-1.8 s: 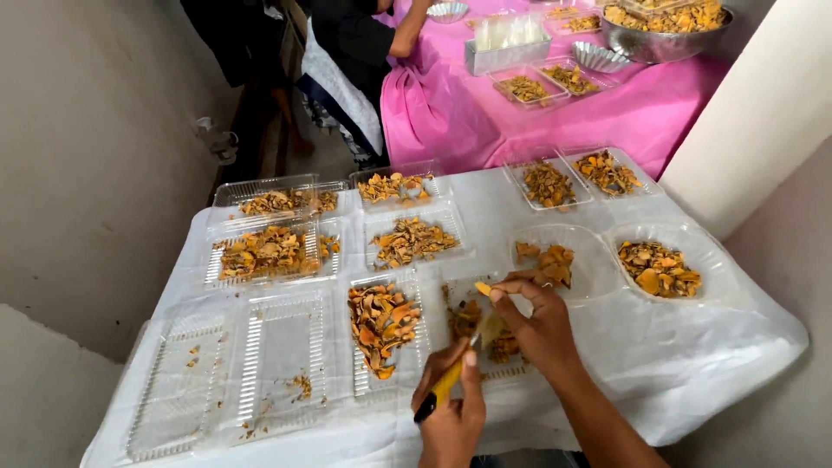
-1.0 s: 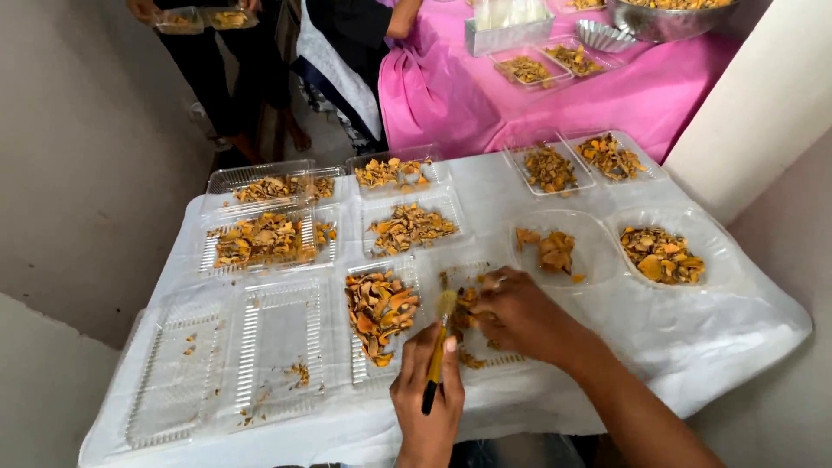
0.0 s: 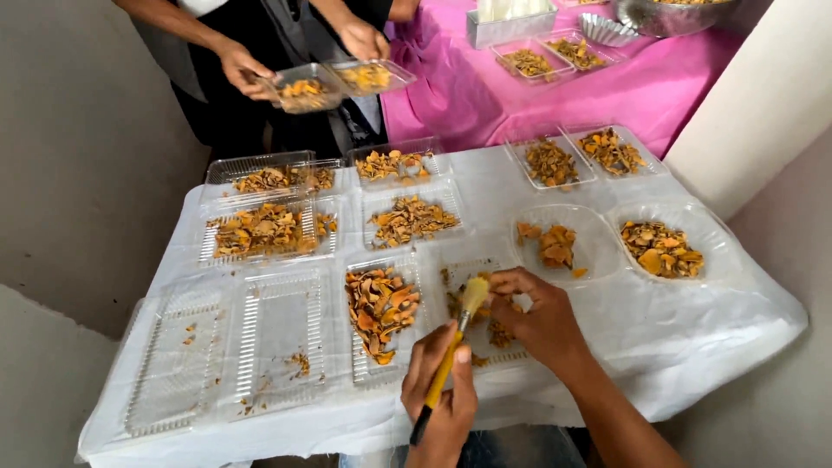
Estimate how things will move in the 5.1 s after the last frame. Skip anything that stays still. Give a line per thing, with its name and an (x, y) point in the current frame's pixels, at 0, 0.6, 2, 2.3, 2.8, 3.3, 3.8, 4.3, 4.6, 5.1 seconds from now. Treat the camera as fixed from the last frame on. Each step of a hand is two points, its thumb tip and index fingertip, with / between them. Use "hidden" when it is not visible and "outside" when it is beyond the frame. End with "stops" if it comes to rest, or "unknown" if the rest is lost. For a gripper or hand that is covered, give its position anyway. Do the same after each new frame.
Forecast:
yellow-handled brush: (449, 360) (423, 359) (431, 363) (432, 360) (452, 362) (427, 359) (419, 352) stops
dried orange slice: hidden hidden hidden hidden (499, 297) (513, 309) hidden hidden hidden hidden
left hand: (463, 354)/(454, 325) (436, 352)/(430, 327) (446, 354)/(438, 332) (447, 355)/(439, 333) (461, 358)/(458, 336) (440, 352)/(435, 330) (434, 346)/(429, 328) stops
right hand: (490, 299)/(482, 283) (479, 321)/(474, 318) (528, 291)/(526, 290) (519, 325)/(507, 327) (509, 304)/(494, 295) (526, 311)/(514, 314) (578, 273)/(576, 269) (527, 300)/(509, 291) (502, 308)/(511, 312) (487, 296)/(486, 292)

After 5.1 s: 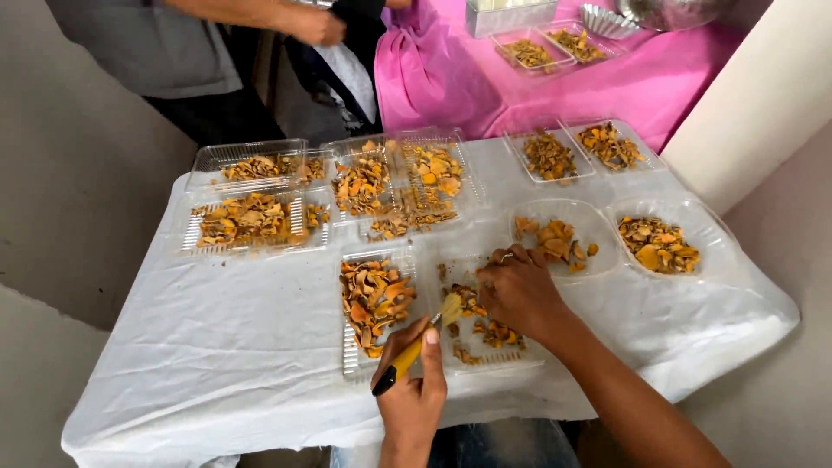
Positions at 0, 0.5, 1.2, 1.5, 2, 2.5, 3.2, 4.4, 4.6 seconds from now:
yellow-handled brush: (416, 344) (418, 347) (445, 351) (429, 347) (440, 351) (431, 352) (437, 366) (414, 349) (410, 353)
dried orange slice: hidden (465, 296) (484, 281) hidden hidden hidden hidden hidden hidden
left hand: (433, 339)/(426, 320) (434, 340)/(423, 315) (458, 347)/(454, 329) (444, 339)/(439, 323) (455, 346)/(447, 328) (446, 347)/(440, 324) (450, 361)/(444, 334) (430, 343)/(423, 324) (424, 344)/(416, 318)
right hand: (483, 289)/(481, 285) (470, 301)/(467, 292) (490, 298)/(486, 278) (562, 250)/(557, 230) (503, 302)/(508, 307) (481, 303)/(476, 296) (497, 293)/(488, 289) (498, 279)/(490, 283) (479, 281)/(476, 278)

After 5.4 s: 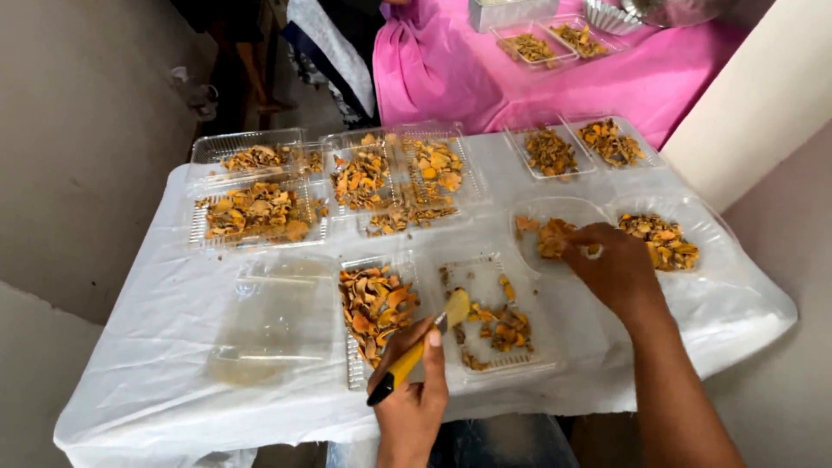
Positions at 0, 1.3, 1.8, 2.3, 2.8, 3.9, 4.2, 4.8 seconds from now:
yellow-handled brush: (419, 347) (438, 356) (424, 356) (443, 354) (445, 355) (423, 362) (455, 360) (436, 345)
left hand: (434, 343)/(430, 324) (457, 349)/(451, 328) (439, 347)/(433, 329) (459, 347)/(450, 321) (462, 342)/(455, 323) (442, 352)/(435, 328) (469, 352)/(461, 326) (455, 344)/(444, 315)
right hand: (566, 249)/(566, 246) (531, 284)/(529, 276) (500, 314)/(501, 308) (495, 293)/(491, 287) (506, 293)/(505, 283) (494, 300)/(492, 298) (501, 291)/(496, 282) (559, 248)/(558, 248)

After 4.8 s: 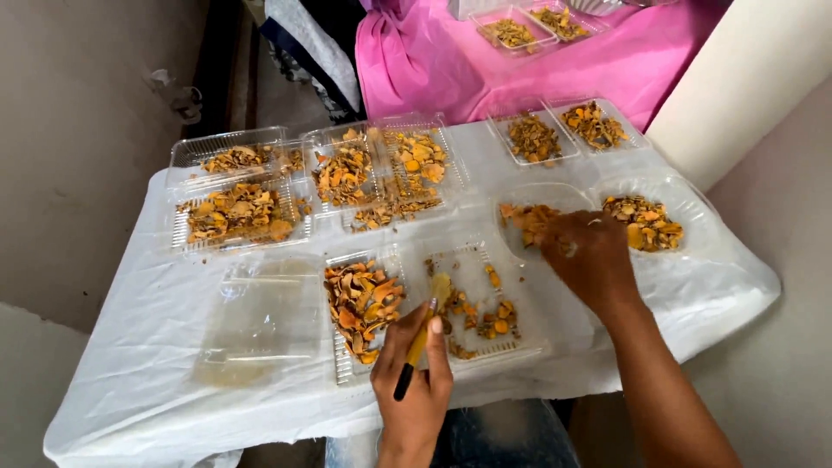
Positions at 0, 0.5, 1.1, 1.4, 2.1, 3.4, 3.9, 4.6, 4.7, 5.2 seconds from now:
yellow-handled brush: (421, 337) (422, 340) (434, 363) (418, 345) (418, 348) (445, 357) (430, 356) (431, 350) (429, 364) (466, 344)
dried orange slice: hidden hidden hidden hidden hidden hidden hidden (493, 288) (493, 281) (495, 271)
left hand: (439, 334)/(428, 307) (438, 336)/(427, 311) (449, 349)/(438, 322) (436, 335)/(425, 312) (435, 338)/(424, 316) (460, 344)/(454, 324) (447, 345)/(437, 322) (448, 343)/(438, 319) (444, 351)/(431, 324) (479, 346)/(473, 323)
right hand: (542, 234)/(541, 234) (501, 307)/(505, 300) (494, 279)/(487, 273) (544, 248)/(545, 246) (495, 319)/(492, 327) (506, 285)/(507, 277) (539, 259)/(545, 258) (504, 293)/(501, 290) (504, 289)/(500, 283) (506, 280)/(501, 277)

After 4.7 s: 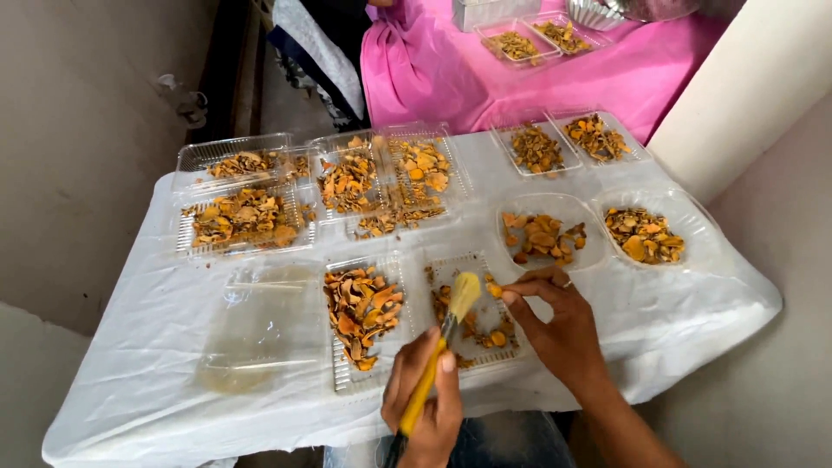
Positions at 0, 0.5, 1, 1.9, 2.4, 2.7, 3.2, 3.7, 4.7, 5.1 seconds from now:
yellow-handled brush: (432, 371) (469, 351) (428, 355) (431, 389) (437, 361) (424, 355) (419, 356) (450, 358) (425, 357) (418, 359)
dried orange slice: (498, 338) (498, 338) (498, 338) (492, 298) (496, 295) hidden hidden hidden hidden hidden
left hand: (447, 358)/(434, 331) (482, 354)/(475, 331) (444, 349)/(437, 326) (443, 395)/(433, 362) (449, 347)/(442, 328) (440, 346)/(431, 324) (436, 343)/(426, 323) (465, 356)/(457, 330) (442, 350)/(432, 327) (434, 350)/(426, 327)
right hand: (507, 298)/(503, 292) (508, 289)/(503, 286) (564, 248)/(562, 244) (502, 297)/(498, 290) (509, 297)/(507, 293) (571, 235)/(568, 233) (501, 322)/(499, 332) (494, 287)/(491, 284) (505, 327)/(516, 337) (496, 295)/(494, 296)

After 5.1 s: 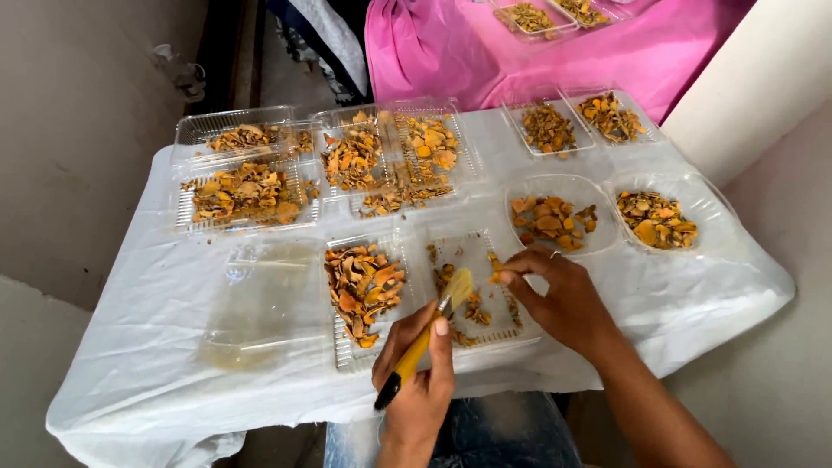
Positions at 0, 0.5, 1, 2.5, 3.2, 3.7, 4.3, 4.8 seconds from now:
yellow-handled brush: (424, 339) (467, 338) (433, 329) (448, 345) (454, 352) (401, 348) (412, 345) (409, 337)
dried orange slice: hidden hidden hidden hidden hidden hidden (473, 281) (562, 240)
left hand: (441, 331)/(432, 307) (481, 336)/(476, 313) (447, 323)/(440, 303) (464, 339)/(461, 317) (472, 339)/(466, 315) (417, 330)/(409, 310) (433, 332)/(432, 315) (424, 324)/(428, 316)
right hand: (504, 277)/(501, 278) (501, 277)/(494, 270) (565, 219)/(554, 205) (507, 276)/(495, 269) (549, 247)/(547, 242) (528, 229)/(526, 226) (480, 288)/(477, 282) (575, 229)/(573, 230)

